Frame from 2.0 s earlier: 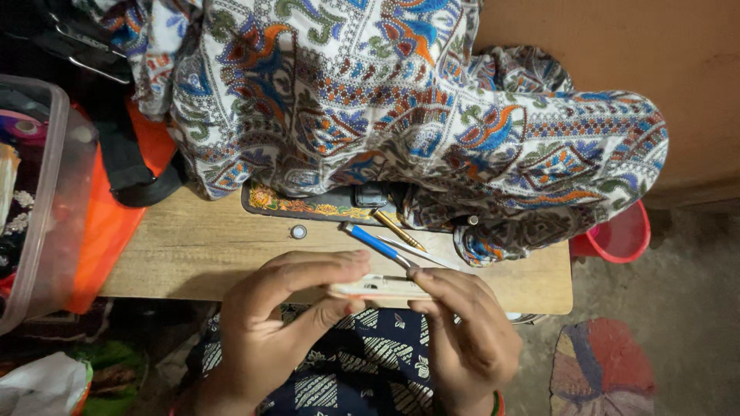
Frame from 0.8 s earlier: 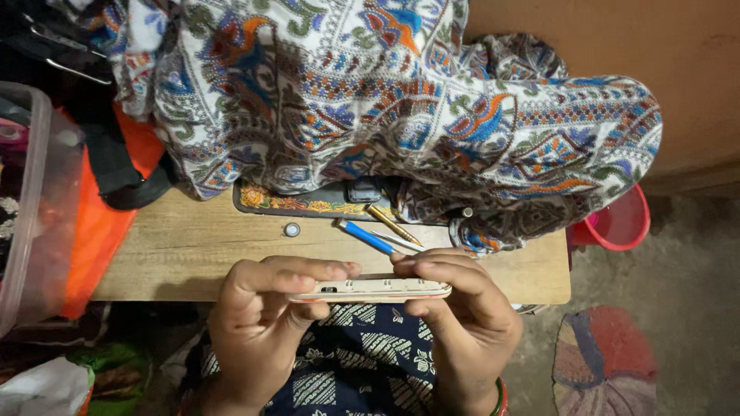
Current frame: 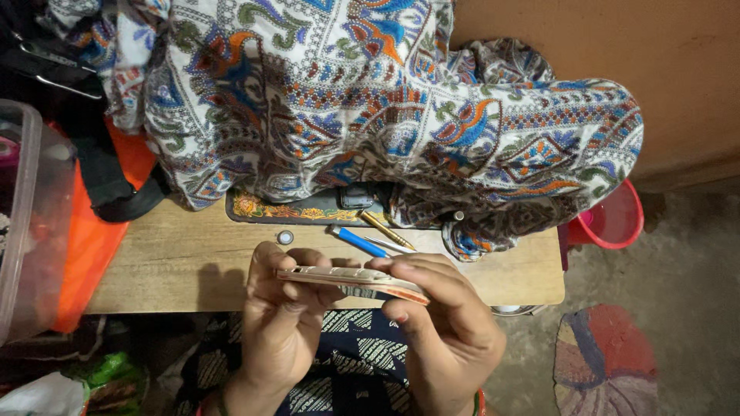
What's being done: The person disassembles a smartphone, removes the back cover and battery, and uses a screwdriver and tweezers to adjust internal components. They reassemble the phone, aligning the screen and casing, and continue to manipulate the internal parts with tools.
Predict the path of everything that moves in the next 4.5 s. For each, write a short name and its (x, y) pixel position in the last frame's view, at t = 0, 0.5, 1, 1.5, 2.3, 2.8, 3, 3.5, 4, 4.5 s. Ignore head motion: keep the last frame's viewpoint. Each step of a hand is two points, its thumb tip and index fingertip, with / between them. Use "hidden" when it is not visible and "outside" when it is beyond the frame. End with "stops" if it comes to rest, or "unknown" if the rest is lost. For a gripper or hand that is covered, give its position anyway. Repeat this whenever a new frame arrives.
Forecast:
white smartphone with open back: (353, 283) (359, 291) (308, 249) (313, 264) (335, 308) (335, 301) (328, 290) (335, 298) (320, 279) (322, 314)
left hand: (291, 291)/(290, 268) (327, 287)/(309, 268) (321, 280)/(312, 250) (328, 289)/(289, 239) (320, 320)/(299, 289) (304, 308)/(286, 281) (295, 300)/(280, 270) (307, 306)/(286, 278) (279, 277)/(283, 250) (301, 310)/(273, 287)
right hand: (387, 300)/(399, 265) (386, 302)/(395, 284) (352, 283)/(373, 236) (345, 287)/(360, 257) (355, 323)/(375, 290) (356, 319)/(383, 277) (367, 313)/(388, 276) (381, 313)/(398, 281) (355, 310)/(382, 262) (388, 306)/(391, 287)

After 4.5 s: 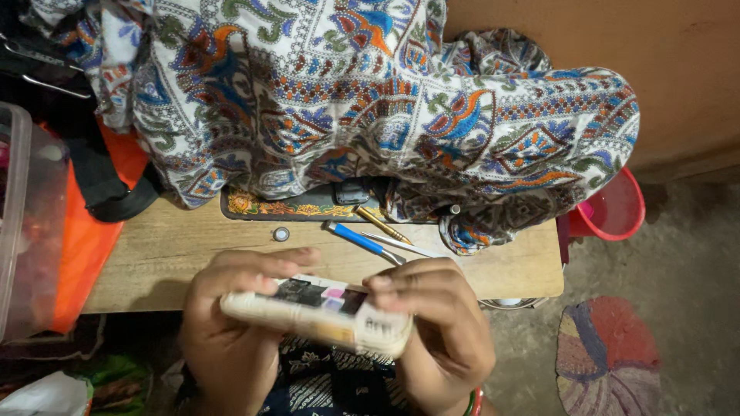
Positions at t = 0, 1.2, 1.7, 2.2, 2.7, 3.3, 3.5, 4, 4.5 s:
white smartphone with open back: (318, 310) (360, 254) (345, 243) (337, 236) (341, 237) (335, 231) (334, 228) (332, 229) (356, 236)
blue-handled pry tool: (363, 243) (363, 243) (363, 243) (363, 243) (363, 243) (363, 243) (354, 253) (402, 225) (397, 285)
left hand: (296, 306)/(269, 283) (307, 271)/(330, 249) (317, 252)/(339, 245) (311, 247)/(332, 234) (315, 247)/(336, 236) (305, 246)/(328, 233) (306, 246)/(327, 232) (307, 248)/(327, 229) (330, 253)/(327, 236)
right hand: (385, 302)/(388, 283) (391, 245)/(398, 201) (368, 222)/(368, 201) (328, 267)/(368, 192) (340, 250)/(366, 192) (399, 231)/(401, 224) (376, 256)/(383, 240) (414, 247)/(419, 239) (383, 285)/(392, 277)

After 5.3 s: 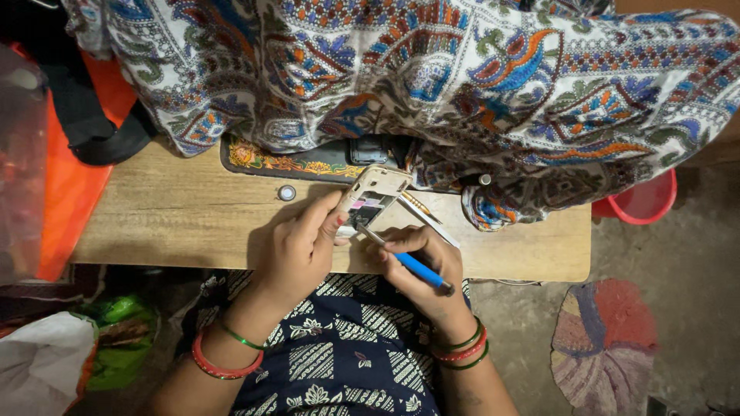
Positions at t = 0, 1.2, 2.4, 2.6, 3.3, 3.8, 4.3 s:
white smartphone with open back: (369, 201) (303, 162) (343, 186) stops
blue-handled pry tool: (407, 261) (441, 226) (368, 205) stops
gold precision screwdriver: (419, 207) (419, 207) (439, 167) (439, 224) (356, 192) (375, 215) (383, 262)
left hand: (336, 213)/(337, 194) (276, 181)/(291, 156) (313, 186)/(317, 155) (316, 188)/(313, 154) (301, 192)/(329, 165) (301, 193)/(328, 169) (299, 200)/(329, 176)
right hand: (382, 256)/(390, 249) (414, 236)/(408, 234) (453, 185)/(465, 172) (436, 217)/(443, 212) (389, 192)/(399, 180) (375, 214)/(379, 213) (368, 247)/(361, 238)

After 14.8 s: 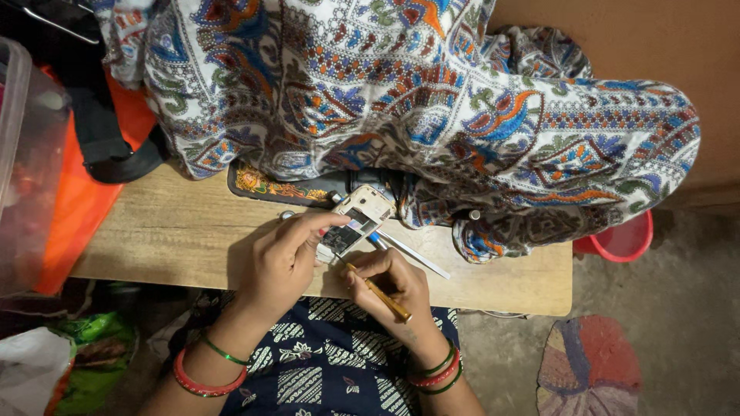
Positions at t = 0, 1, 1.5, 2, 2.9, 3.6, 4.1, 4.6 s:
white smartphone with open back: (354, 223) (355, 223) (355, 219) (340, 216) (331, 201) (339, 208) (344, 211) (345, 212)
gold precision screwdriver: (377, 291) (380, 292) (380, 289) (381, 272) (388, 284) (385, 279) (394, 270) (418, 261)
left hand: (312, 233)/(338, 213) (313, 231)/(338, 212) (323, 226)/(341, 210) (321, 222)/(330, 196) (325, 230)/(299, 164) (333, 237)/(313, 172) stops
right hand: (352, 280)/(360, 277) (353, 279)/(364, 277) (354, 277)/(362, 276) (360, 267)/(363, 254) (367, 274)/(375, 267) (357, 266)/(371, 266) (370, 259)/(376, 261) (393, 256)/(393, 254)

